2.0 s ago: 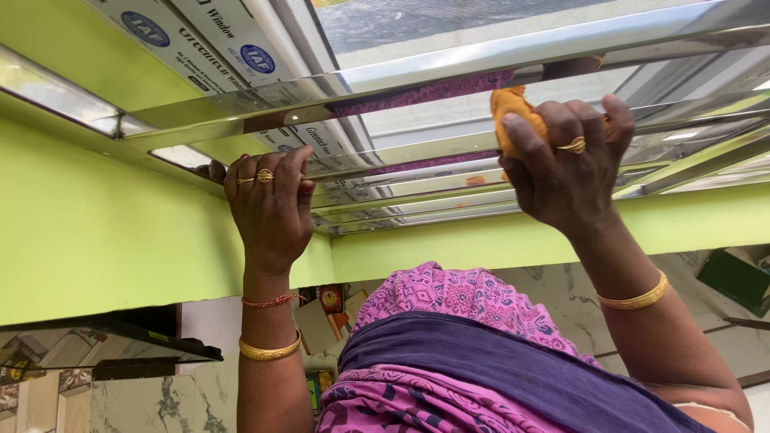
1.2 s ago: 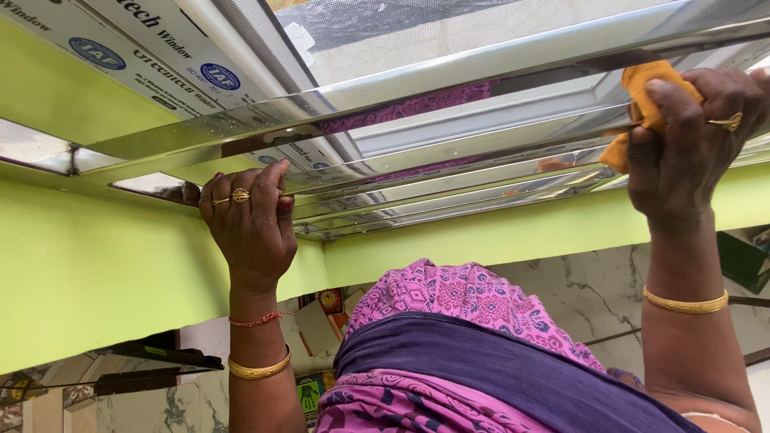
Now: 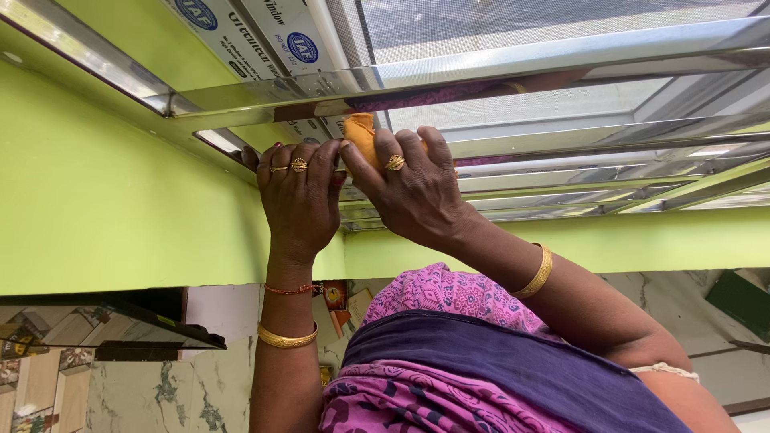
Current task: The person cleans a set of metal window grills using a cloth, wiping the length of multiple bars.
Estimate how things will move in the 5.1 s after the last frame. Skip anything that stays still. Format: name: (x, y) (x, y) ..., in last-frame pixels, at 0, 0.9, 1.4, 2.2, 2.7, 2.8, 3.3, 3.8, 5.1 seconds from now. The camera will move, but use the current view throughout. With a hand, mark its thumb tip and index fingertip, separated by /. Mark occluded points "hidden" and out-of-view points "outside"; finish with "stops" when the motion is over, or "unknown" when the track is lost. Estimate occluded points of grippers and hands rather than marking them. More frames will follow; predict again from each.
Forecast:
orange cloth: (363, 140) (641, 108) (686, 103) (395, 137) (391, 137) (425, 132) (597, 117) (587, 114) (481, 128)
right hand: (371, 173)/(347, 138) (624, 141)/(645, 104) (678, 127)/(691, 94) (386, 169)/(384, 130) (381, 172)/(389, 132) (412, 166)/(423, 127) (592, 147)/(604, 106) (562, 159)/(574, 114) (462, 164)/(467, 144)

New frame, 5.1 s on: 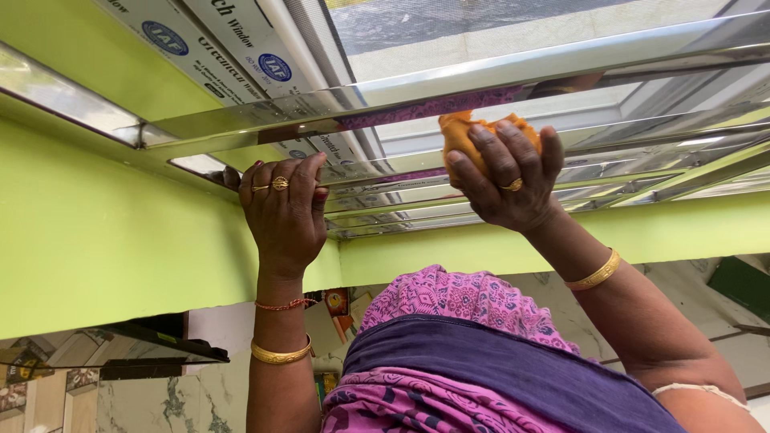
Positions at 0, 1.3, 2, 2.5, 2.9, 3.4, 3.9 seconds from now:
orange cloth: (467, 137) (432, 137) (469, 134) (628, 115) (549, 124) (343, 154) (529, 127)
right hand: (450, 172)/(453, 153) (415, 175)/(419, 141) (463, 174)/(466, 140) (623, 159)/(628, 118) (538, 163)/(541, 125) (340, 193)/(331, 158) (520, 161)/(527, 130)

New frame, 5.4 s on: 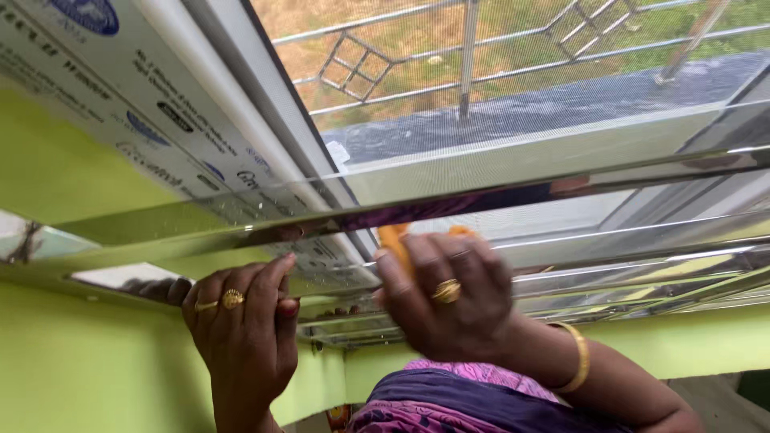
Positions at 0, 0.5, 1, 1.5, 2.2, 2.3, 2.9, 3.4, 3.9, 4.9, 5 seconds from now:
orange cloth: (397, 247) (448, 255) (322, 262) (531, 263) outside outside (440, 233) (435, 235) (692, 210) (409, 242) (435, 239)
left hand: (292, 290)/(290, 257) (308, 284)/(300, 250) (307, 278)/(298, 249) (325, 293)/(313, 257) (318, 281)/(307, 256) (319, 280)/(311, 256) (333, 277)/(326, 248) (332, 275)/(325, 247) (328, 285)/(321, 256) (334, 284)/(326, 253) (335, 285)/(326, 252)
right hand: (387, 277)/(392, 247) (426, 279)/(436, 240) (305, 285)/(312, 249) (530, 279)/(540, 250) outside outside (430, 265)/(433, 238) (421, 271)/(429, 235) (730, 231)/(712, 208) (396, 282)/(407, 247) (420, 278)/(433, 243)

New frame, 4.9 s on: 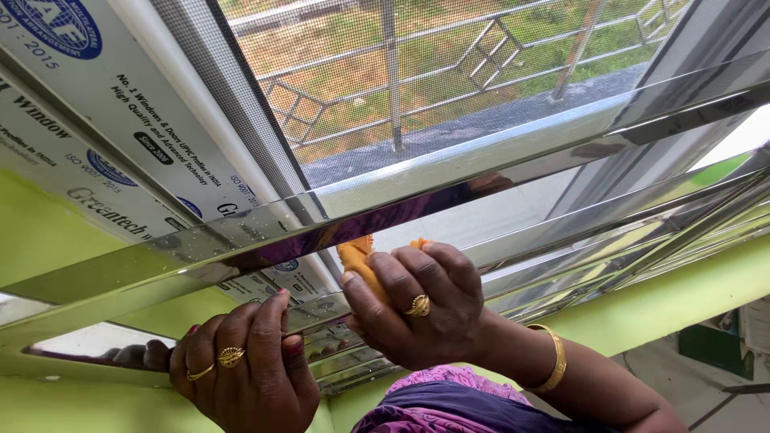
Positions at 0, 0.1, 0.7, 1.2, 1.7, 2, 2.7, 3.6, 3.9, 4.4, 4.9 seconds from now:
orange cloth: (361, 265) (387, 256) (681, 164) (470, 230) (392, 255) (456, 228) (394, 256) (659, 172) (538, 220) (655, 188) (641, 76)
left hand: (291, 324)/(279, 292) (293, 325)/(280, 291) (284, 325)/(276, 299) (302, 318)/(290, 287) (298, 316)/(287, 285) (299, 314)/(285, 283) (296, 323)/(284, 288) (289, 324)/(283, 296) (289, 329)/(281, 303) (268, 346)/(257, 316) (157, 360)/(121, 307)
right hand: (355, 309)/(359, 270) (379, 299)/(385, 261) (706, 190)/(690, 166) (469, 276)/(468, 236) (388, 292)/(385, 261) (463, 280)/(452, 232) (398, 296)/(393, 260) (682, 198)/(666, 168) (547, 260)/(543, 220) (677, 222)/(669, 191) (682, 143)/(663, 112)

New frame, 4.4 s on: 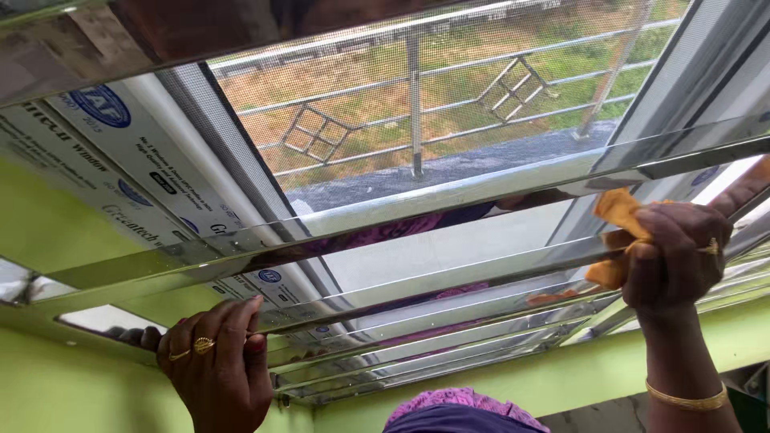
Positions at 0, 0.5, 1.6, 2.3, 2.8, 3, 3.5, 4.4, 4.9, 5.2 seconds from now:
orange cloth: (623, 219) (604, 117) (205, 220) (605, 145) (539, 149) (514, 151) (179, 223) (619, 141) (713, 188) (656, 107)
left hand: (256, 327)/(251, 299) (159, 311)/(137, 263) (195, 272)/(167, 234) (197, 305)/(176, 272) (181, 290)/(175, 257) (171, 286)/(159, 243) (182, 274)/(165, 234) (181, 292)/(185, 262) (195, 286)/(191, 253) (195, 275)/(195, 235)
right hand: (640, 252)/(637, 223) (636, 177)/(626, 149) (227, 256)/(180, 225) (604, 233)/(633, 146) unknown

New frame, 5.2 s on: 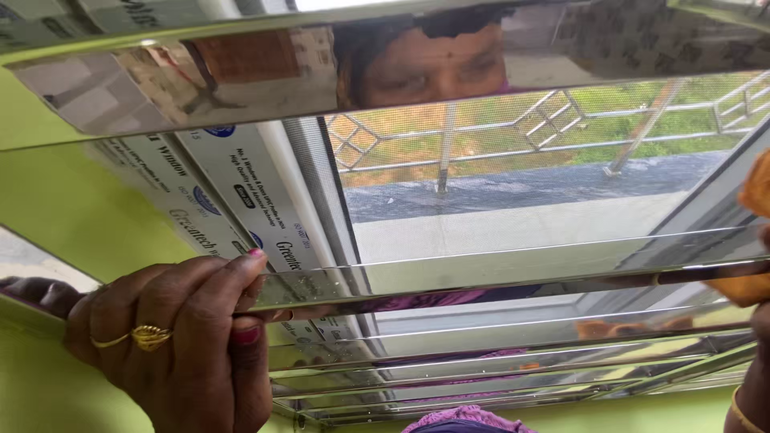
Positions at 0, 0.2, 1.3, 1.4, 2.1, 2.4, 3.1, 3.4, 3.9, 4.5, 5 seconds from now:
orange cloth: (758, 198) (597, 231) (539, 240) (580, 234) outside (739, 220) (293, 241) (370, 244) (593, 234) outside outside
left hand: (251, 307)/(252, 259) (256, 303)/(261, 256) (236, 311)/(237, 265) (226, 307)/(228, 274) (201, 334)/(198, 281) (233, 312)/(242, 272) (265, 291)/(252, 250) (258, 294)/(257, 251) (235, 297)/(237, 262) (155, 304)/(158, 276) (230, 304)/(231, 268)
right hand: (727, 280)/(715, 232) (597, 300)/(610, 233) (516, 292)/(532, 241) (569, 297)/(581, 241) outside outside/(762, 227) (292, 320)/(274, 249) (351, 306)/(355, 248) (573, 319)/(590, 242) outside outside

